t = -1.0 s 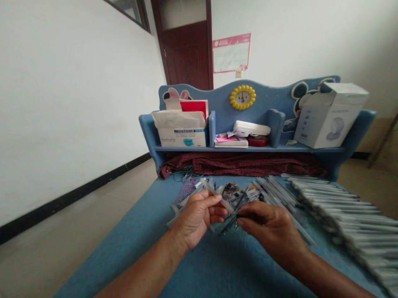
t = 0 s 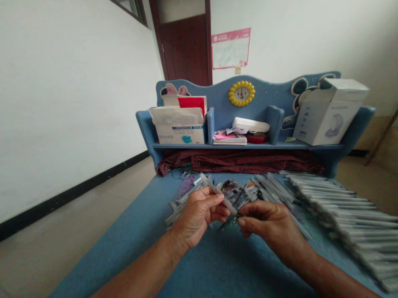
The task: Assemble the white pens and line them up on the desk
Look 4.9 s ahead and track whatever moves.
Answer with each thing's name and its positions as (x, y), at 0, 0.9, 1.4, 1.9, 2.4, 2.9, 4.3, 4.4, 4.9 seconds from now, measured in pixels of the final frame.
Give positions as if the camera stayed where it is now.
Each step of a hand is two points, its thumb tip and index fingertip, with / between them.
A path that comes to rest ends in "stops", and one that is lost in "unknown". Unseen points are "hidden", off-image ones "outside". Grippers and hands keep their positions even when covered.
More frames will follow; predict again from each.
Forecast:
right hand: (236, 222)/(240, 220) (239, 224)/(238, 213) (241, 218)/(241, 220) (239, 218)/(243, 227) (238, 217)/(241, 223) (239, 210)/(240, 223) (240, 212)/(239, 224) (241, 211)/(239, 225) (244, 210)/(240, 225)

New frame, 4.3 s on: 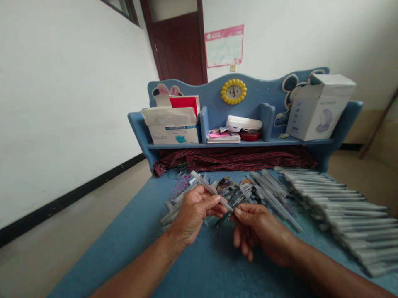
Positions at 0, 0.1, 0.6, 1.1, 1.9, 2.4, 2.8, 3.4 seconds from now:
translucent white pen: (212, 191) (213, 191) (211, 191) (211, 192) (210, 195) (213, 199) stops
left hand: (222, 197)/(218, 196) (222, 197)/(218, 194) (221, 198)/(218, 194) (221, 198)/(218, 194) (221, 203)/(219, 198) (224, 206)/(223, 205) (224, 206)/(222, 205) (227, 203)/(223, 203)
right hand: (232, 209)/(232, 221) (233, 209)/(232, 222) (236, 207)/(232, 222) (234, 209)/(237, 221) (235, 211)/(232, 224) (230, 217)/(235, 235) (230, 219)/(232, 237) (228, 224)/(229, 229)

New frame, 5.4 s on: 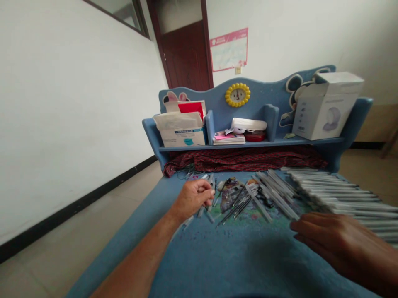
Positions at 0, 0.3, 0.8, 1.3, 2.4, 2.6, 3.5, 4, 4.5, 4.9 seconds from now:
translucent white pen barrel: (259, 205) (259, 205) (259, 205) (249, 194) (226, 209) (227, 208) (218, 197) (196, 195) (189, 196) (201, 213)
thin black ink refill: hidden hidden hidden (213, 207) (195, 178) (194, 177) hidden hidden hidden hidden
left hand: (215, 193)/(213, 194) (212, 198)/(211, 199) (202, 213)/(209, 218) (209, 212)/(210, 221) (190, 172)/(186, 171) (189, 171)/(185, 170) (226, 201)/(225, 191) (214, 188)/(216, 190) (211, 188)/(211, 192) (225, 209)/(228, 209)
right hand: (291, 236)/(300, 251) (263, 214)/(266, 221) (266, 205)/(269, 212) (261, 204)/(259, 209) (239, 215)/(239, 221) (240, 214)/(239, 219) (229, 212)/(230, 215) (238, 181)/(239, 187) (233, 188)/(233, 190) (238, 194)/(240, 196)

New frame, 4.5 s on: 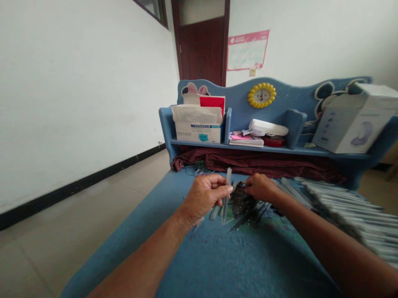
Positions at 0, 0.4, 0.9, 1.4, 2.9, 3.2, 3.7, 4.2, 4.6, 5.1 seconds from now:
translucent white pen barrel: (226, 195) (239, 217) (250, 232) (250, 236) (244, 243) (245, 244) (244, 242) (244, 241) (243, 240) (243, 238)
small black pen end cap: hidden (262, 197) (275, 209) (275, 211) (270, 223) (271, 224) (270, 222) stops
left hand: (234, 188)/(232, 192) (250, 214)/(251, 214) (262, 235)/(261, 235) (264, 239)/(262, 239) (261, 247)/(260, 246) (264, 246)/(261, 245) (262, 243)/(261, 243) (262, 242)/(260, 242) (261, 243)/(260, 243) (261, 238)/(259, 239)
right hand: (247, 191)/(247, 193) (265, 199)/(265, 201) (279, 211)/(274, 209) (279, 212)/(271, 207) (271, 226)/(269, 230) (270, 226)/(270, 230) (272, 224)/(269, 227) (272, 223)/(270, 226) (273, 223)/(270, 226) (272, 221)/(270, 222)

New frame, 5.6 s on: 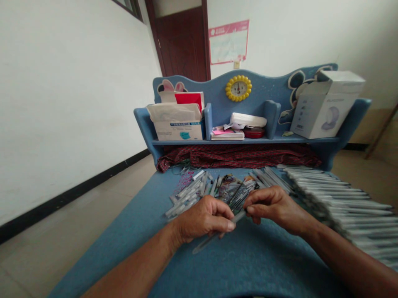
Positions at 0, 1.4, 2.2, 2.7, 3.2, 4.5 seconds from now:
translucent white pen barrel: (220, 232) (221, 232) (224, 230) (232, 220) (236, 215) (236, 216)
right hand: (247, 213)/(245, 213) (242, 210)/(250, 220) (245, 214)/(255, 224) (244, 203)/(257, 223) (242, 199)/(256, 219) (243, 196)/(252, 218)

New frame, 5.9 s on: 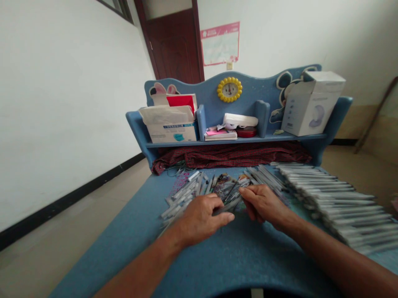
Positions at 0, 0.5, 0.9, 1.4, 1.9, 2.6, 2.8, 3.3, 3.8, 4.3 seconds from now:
right hand: (239, 190)/(249, 210) (239, 190)/(250, 209) (241, 185)/(246, 206) (246, 188)/(247, 205) (248, 185)/(246, 200) (250, 191)/(251, 202) (251, 195)/(245, 198) (252, 199)/(248, 198) (249, 195)/(248, 199) (250, 195)/(247, 194)

